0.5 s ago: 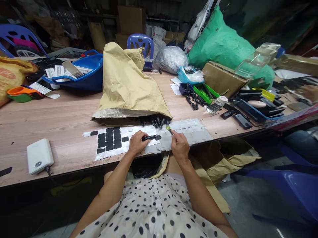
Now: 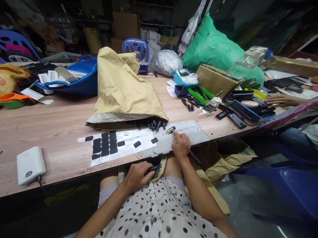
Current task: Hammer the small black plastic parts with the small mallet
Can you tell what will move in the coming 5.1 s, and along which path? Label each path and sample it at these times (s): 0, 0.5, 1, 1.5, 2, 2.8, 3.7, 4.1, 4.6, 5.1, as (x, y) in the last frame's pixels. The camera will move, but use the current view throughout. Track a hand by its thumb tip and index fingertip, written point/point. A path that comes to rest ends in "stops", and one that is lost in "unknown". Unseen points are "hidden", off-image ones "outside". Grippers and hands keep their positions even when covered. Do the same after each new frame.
small mallet with yellow-green head: (172, 131) (172, 131) (171, 131) (172, 131) (151, 138) (171, 132) (174, 131) (174, 131) (162, 134) (150, 139)
left hand: (151, 168)/(151, 166) (149, 157)/(147, 162) (139, 124)/(137, 126) (145, 143)/(145, 141) (145, 143)/(146, 141) (145, 143)/(145, 141) (137, 124)/(137, 127) (140, 138)/(140, 136) (144, 143)/(145, 141) (144, 143)/(145, 141)
right hand: (177, 137)/(173, 133) (176, 137)/(173, 133) (176, 137)/(172, 133) (177, 137)/(173, 133) (156, 144)/(150, 139) (175, 139)/(171, 134) (179, 136)/(176, 133) (178, 136)/(176, 133) (167, 140)/(162, 135) (156, 144)/(151, 140)

